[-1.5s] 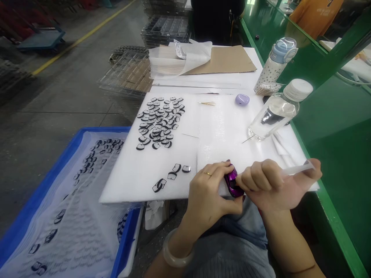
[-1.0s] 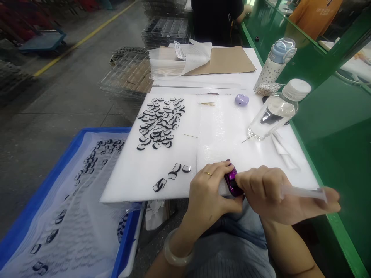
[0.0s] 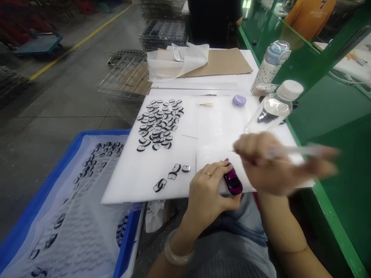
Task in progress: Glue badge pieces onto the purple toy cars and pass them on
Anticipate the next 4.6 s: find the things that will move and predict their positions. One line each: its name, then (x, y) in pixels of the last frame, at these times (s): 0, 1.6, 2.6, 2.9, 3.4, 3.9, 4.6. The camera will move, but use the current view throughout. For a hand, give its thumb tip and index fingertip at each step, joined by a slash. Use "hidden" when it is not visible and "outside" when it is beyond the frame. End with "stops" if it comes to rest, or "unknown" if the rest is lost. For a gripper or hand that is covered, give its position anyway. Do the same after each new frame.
purple toy car: (232, 180) (229, 172) stops
white wiping cloth: hidden (309, 171) (244, 180) (248, 184) (250, 180) (249, 181) (242, 184)
small black-edged badge piece: (185, 168) (187, 176) (228, 182) (232, 182) (232, 180) (230, 176) hidden
left hand: (233, 190)/(233, 170) (189, 175)/(190, 171) (227, 184)/(229, 177) (225, 182)/(230, 176) (230, 184)/(233, 176) (224, 178)/(230, 171) (226, 185)/(231, 170)

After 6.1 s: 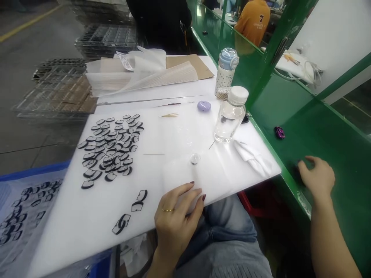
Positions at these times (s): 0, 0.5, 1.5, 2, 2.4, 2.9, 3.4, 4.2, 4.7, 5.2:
purple toy car: (298, 174) (309, 203) (309, 203) (309, 203) (309, 203) (309, 203) hidden hidden hidden hidden
purple toy car: (279, 133) (264, 142) (197, 199) (197, 196) (199, 196) (201, 196) (203, 194) (205, 193) (201, 186) (201, 186)
clear glue syringe: (199, 157) (199, 157) (203, 176) (231, 173) (233, 176) (234, 200) (237, 206) (194, 159) stops
white wiping cloth: (253, 158) (253, 158) (253, 158) (253, 158) (253, 158) (253, 158) (253, 158) (246, 151) (257, 154) (258, 146)
left hand: (198, 193)/(200, 192) (200, 195)/(200, 187) (207, 208)/(204, 181) (206, 205)/(204, 180) (206, 205)/(204, 180) (206, 206)/(204, 180) (208, 205)/(203, 181) (206, 201)/(206, 179) (150, 211)/(154, 206) (144, 191)/(141, 194)
right hand: (298, 159)/(302, 159) (266, 148)/(270, 137) (227, 189)/(209, 182) (256, 150)/(238, 183) (264, 162)/(236, 188) (258, 217)/(241, 209) (216, 219)/(238, 218) (242, 139)/(239, 141) (259, 143)/(260, 146) unknown

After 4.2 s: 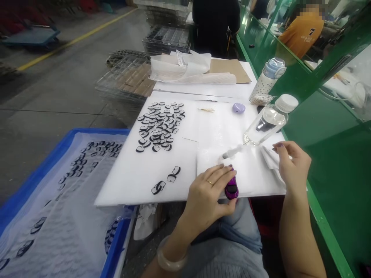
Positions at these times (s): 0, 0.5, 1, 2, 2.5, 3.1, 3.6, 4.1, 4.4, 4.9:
purple toy car: (231, 185) (228, 178) stops
white wiping cloth: (271, 160) (280, 167) (283, 159) (292, 142) (300, 117) (241, 185) (261, 183) (248, 185) (247, 184) (242, 182)
clear plastic bottle with white cap: (268, 122) (268, 122) (268, 122) (293, 119) (265, 121) stops
small black-edged badge piece: (176, 171) (176, 171) (173, 170) (228, 177) (223, 180) (226, 182) (230, 190) (232, 184) (229, 179) hidden
left hand: (230, 193)/(236, 172) (186, 184)/(191, 181) (176, 168)/(173, 170) (227, 179)/(230, 172) (221, 177)/(227, 172) (223, 182)/(224, 176) (231, 191)/(229, 182) (232, 186)/(234, 178) (225, 180)/(231, 173) (227, 189)/(231, 174)
right hand: (275, 146)/(270, 148) (288, 156)/(287, 159) unknown

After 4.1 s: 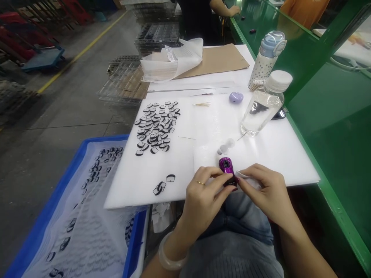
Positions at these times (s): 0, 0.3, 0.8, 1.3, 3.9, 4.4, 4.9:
purple toy car: hidden hidden hidden hidden (298, 104) (293, 105) (300, 136)
white wiping cloth: (249, 180) (248, 178) (242, 177) (242, 180) (285, 152) stops
left hand: (231, 183)/(233, 174) (224, 176)/(229, 168) (227, 186)/(230, 169) (229, 185)/(230, 171) unknown
right hand: (239, 178)/(236, 177) (237, 176)/(238, 181) (242, 182)/(238, 178) (243, 184)/(238, 179) (296, 103)/(300, 100) (290, 109)/(295, 107) (308, 149)/(308, 136)

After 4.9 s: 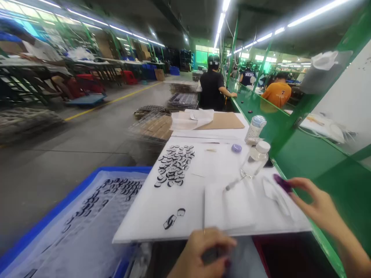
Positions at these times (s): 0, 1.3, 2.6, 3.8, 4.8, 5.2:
purple toy car: (282, 183) (237, 225) (237, 223) (238, 223) (231, 207) (231, 207)
clear glue syringe: (234, 184) (252, 210) (265, 210) (261, 188) (239, 184) (239, 184)
white wiping cloth: (276, 196) (276, 196) (276, 196) hidden (288, 252) (277, 250)
left hand: (227, 264)/(231, 243) (239, 237)/(238, 207) (241, 235)/(238, 207) (241, 233)/(237, 208) (274, 237)/(274, 221) (279, 259)/(253, 243)
right hand: (290, 194)/(288, 184) (251, 207)/(259, 222) (284, 207)/(271, 225) (253, 183)/(249, 203) (292, 205)/(304, 221) (279, 212)/(285, 229)

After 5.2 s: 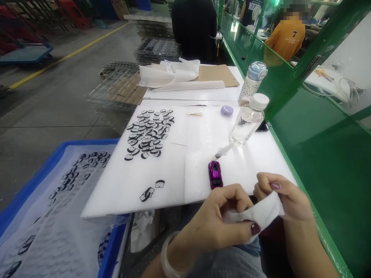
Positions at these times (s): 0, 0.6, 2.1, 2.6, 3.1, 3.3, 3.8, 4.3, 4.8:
white wiping cloth: (261, 214) (242, 213) hidden hidden (273, 169) (250, 181) (210, 181) (233, 177) (231, 181)
small black-edged badge piece: (160, 183) (160, 183) hidden (162, 184) (194, 178) (207, 174) (198, 181) (205, 182) (217, 180)
left hand: (264, 237)/(234, 217) (246, 204)/(239, 197) (157, 181)/(163, 178) (162, 184)/(165, 179) (195, 183)/(197, 173) (203, 177)/(209, 170) (203, 182)/(206, 175) (206, 187)/(207, 176) (216, 185)/(220, 175)
right hand: (271, 181)/(274, 197) (254, 191)/(249, 206) unknown

